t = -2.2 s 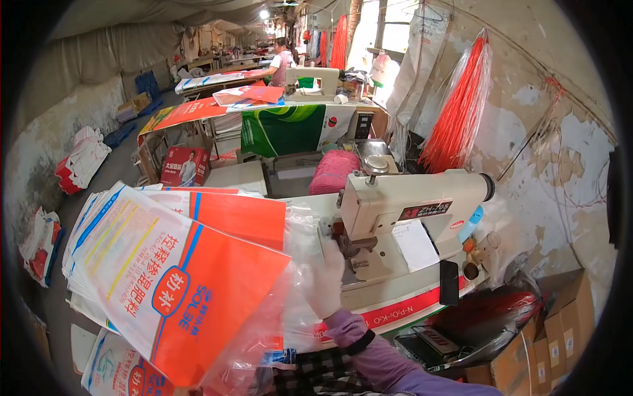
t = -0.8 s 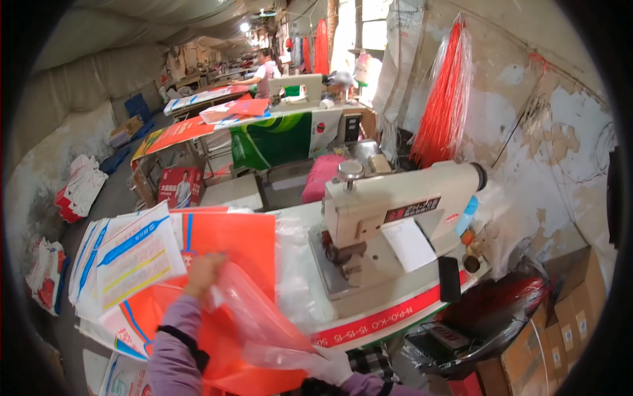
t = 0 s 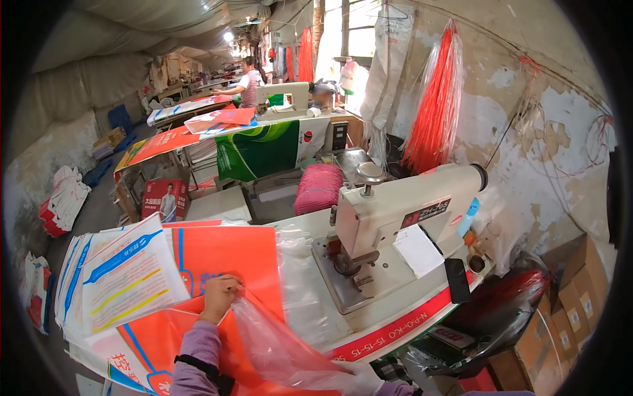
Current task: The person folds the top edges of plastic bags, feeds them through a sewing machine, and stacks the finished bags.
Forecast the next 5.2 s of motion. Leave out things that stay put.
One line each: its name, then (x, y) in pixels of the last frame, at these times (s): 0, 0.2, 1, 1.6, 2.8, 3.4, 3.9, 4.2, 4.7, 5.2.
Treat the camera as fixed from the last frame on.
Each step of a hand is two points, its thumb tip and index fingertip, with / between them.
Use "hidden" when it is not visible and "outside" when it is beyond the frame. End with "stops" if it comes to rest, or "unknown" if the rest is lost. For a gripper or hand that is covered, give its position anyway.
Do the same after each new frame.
right hand: (333, 376)/(324, 364) (335, 373)/(323, 366) (336, 372)/(324, 369) (338, 368)/(318, 375) (335, 366)/(312, 374) (334, 366)/(313, 375) (336, 365)/(316, 372) (336, 365)/(317, 371) (336, 365)/(317, 371) (336, 365)/(316, 376)

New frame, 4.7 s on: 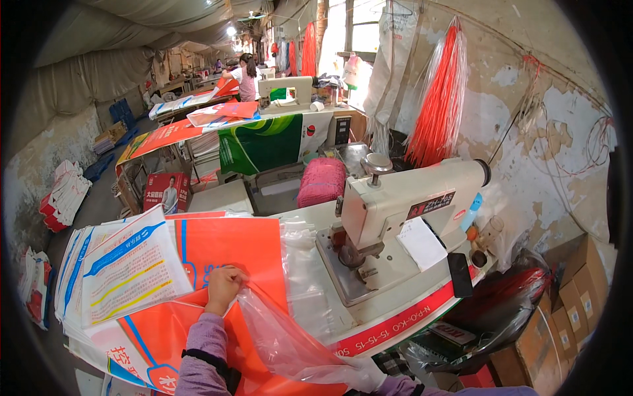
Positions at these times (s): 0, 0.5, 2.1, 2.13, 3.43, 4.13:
orange and white plastic bag: (162, 332) (162, 332) (161, 330) (161, 330) (246, 344) (291, 323)
left hand: (238, 278)/(245, 277) (238, 279)/(245, 277) (238, 278)/(243, 274) (239, 278)/(244, 275) (266, 262)/(278, 259) (312, 262)/(320, 263)
right hand: (339, 358)/(320, 365) (340, 358)/(319, 370) (338, 358)/(319, 368) (339, 358)/(319, 368) (377, 362)/(366, 349) (377, 385)/(378, 365)

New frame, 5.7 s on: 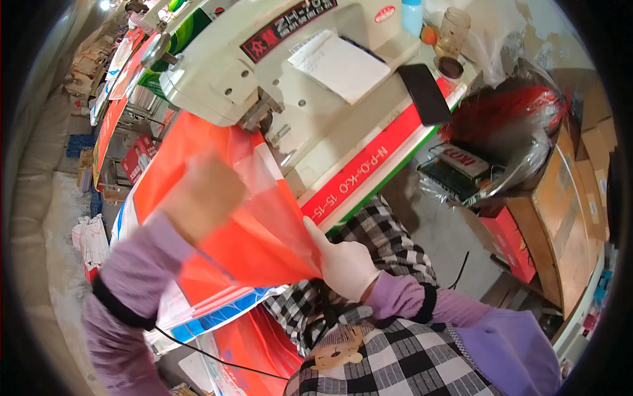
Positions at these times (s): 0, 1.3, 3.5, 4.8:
orange and white plastic bag: (213, 247) (187, 217) (178, 254) (177, 231)
left hand: (227, 206)/(226, 203) (307, 276)/(289, 268) (252, 173)/(262, 159) (247, 164)/(244, 155)
right hand: (322, 259)/(312, 214) (316, 229)/(316, 234) (331, 281)/(332, 280) (264, 180)/(272, 169)

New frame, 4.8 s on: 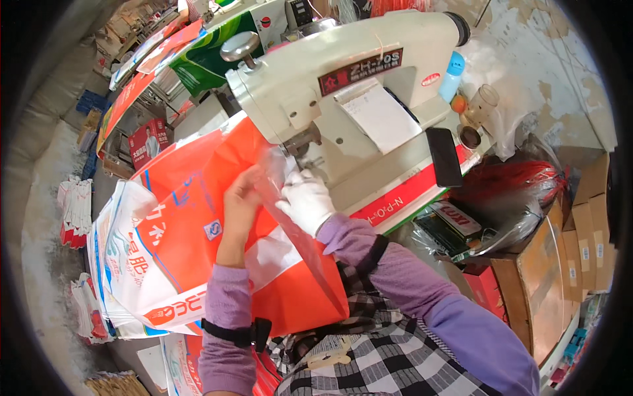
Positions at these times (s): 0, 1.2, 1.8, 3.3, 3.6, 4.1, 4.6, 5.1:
orange and white plastic bag: (183, 233) (183, 249) (185, 215) (148, 333) (138, 353) (187, 389) (176, 377) (176, 377)
orange and white plastic bag: (188, 147) (188, 147) (188, 147) (188, 147) (188, 147) (188, 147) (188, 147) (145, 244)
left hand: (267, 185)/(266, 176) (292, 183)/(275, 164) (185, 303)/(163, 269) (224, 385)/(207, 387) outside outside (255, 312)/(234, 305) (246, 234)/(246, 235)
right hand: (281, 204)/(289, 195) (325, 324)/(325, 313) (308, 281)/(313, 273) (257, 265)/(238, 250) (214, 279)/(208, 280) (241, 316)/(235, 315) (272, 346)/(270, 344) (261, 226)/(262, 223)

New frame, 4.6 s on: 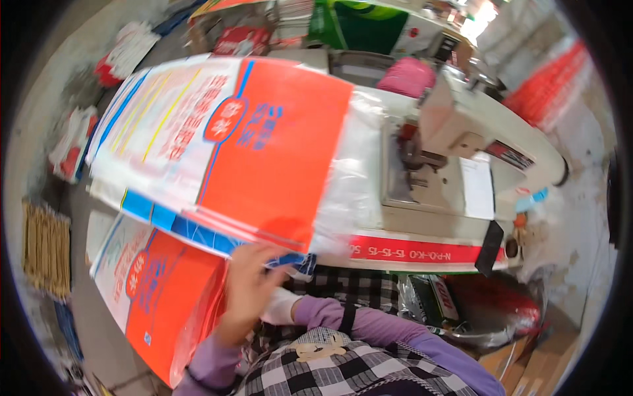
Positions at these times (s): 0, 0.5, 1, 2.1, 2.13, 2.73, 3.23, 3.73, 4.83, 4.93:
orange and white plastic bag: (224, 124) (218, 128) (220, 122) (215, 124) (215, 124) (195, 165) (186, 176) (134, 213) (269, 183) (282, 185)
left hand: (279, 273)/(264, 253) (322, 196)/(320, 196) (316, 190)/(319, 190) (275, 198)/(275, 207) (273, 194)/(275, 205) (207, 305)/(199, 305) (185, 301)/(181, 301) (90, 148)/(79, 138) (368, 149)/(378, 155) (387, 150)/(392, 150)
right hand: (253, 308)/(250, 305) (344, 200)/(341, 198) (332, 195)/(325, 206) (280, 227)/(276, 215) (278, 230)/(274, 216) (324, 177)/(327, 166) (338, 180)/(337, 164) (203, 322)/(188, 303) (384, 295)/(376, 292) (382, 282)/(377, 273)

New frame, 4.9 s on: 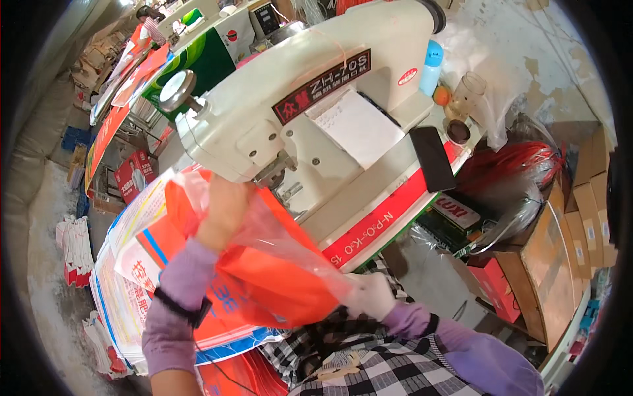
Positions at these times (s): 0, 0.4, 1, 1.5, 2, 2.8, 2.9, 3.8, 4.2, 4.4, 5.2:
orange and white plastic bag: (218, 277) (172, 236) (189, 257) (205, 251) (203, 247) (198, 245) (196, 246) (203, 280) (209, 249) (187, 269) (205, 280)
left hand: (251, 184)/(255, 179) (216, 302)/(210, 304) (341, 305)/(346, 304) (325, 301)/(336, 297) (317, 312)/(332, 299) (341, 304)/(345, 296) (341, 306)/(345, 298) (321, 349)/(323, 341) (192, 263)/(191, 241) (330, 352)/(324, 350) (321, 335)/(320, 319)
right hand: (341, 291)/(336, 283) (288, 243)/(281, 225) (336, 269)/(333, 252) (341, 264)/(340, 244) (346, 267)/(344, 246) (347, 270)/(343, 248) (345, 270)/(341, 248) (320, 303)/(318, 272) (311, 277)/(304, 241) (277, 228)/(273, 196) (326, 310)/(311, 301)

